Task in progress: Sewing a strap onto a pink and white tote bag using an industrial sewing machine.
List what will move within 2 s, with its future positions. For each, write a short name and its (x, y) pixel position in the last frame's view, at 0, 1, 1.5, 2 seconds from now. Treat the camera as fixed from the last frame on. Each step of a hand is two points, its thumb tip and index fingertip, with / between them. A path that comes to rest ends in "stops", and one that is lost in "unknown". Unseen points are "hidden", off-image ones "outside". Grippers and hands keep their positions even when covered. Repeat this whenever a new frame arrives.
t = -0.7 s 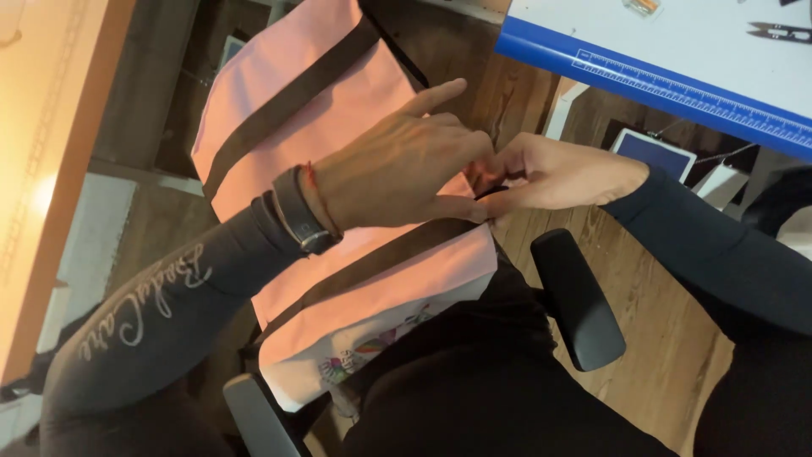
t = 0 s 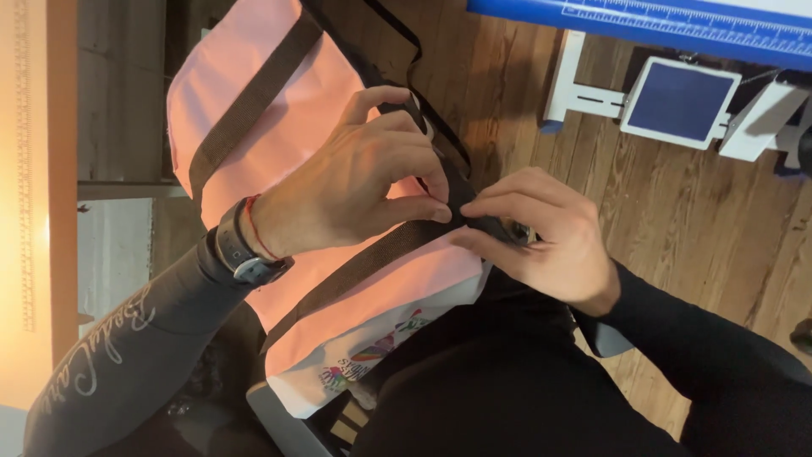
pink and white tote bag with black straps: (332, 248) (301, 231) outside outside
left hand: (447, 220)/(431, 205) (414, 243)/(412, 221) outside/(22, 455) unknown
right hand: (461, 234)/(469, 210) (435, 239)/(443, 223) (91, 441)/(76, 421) outside

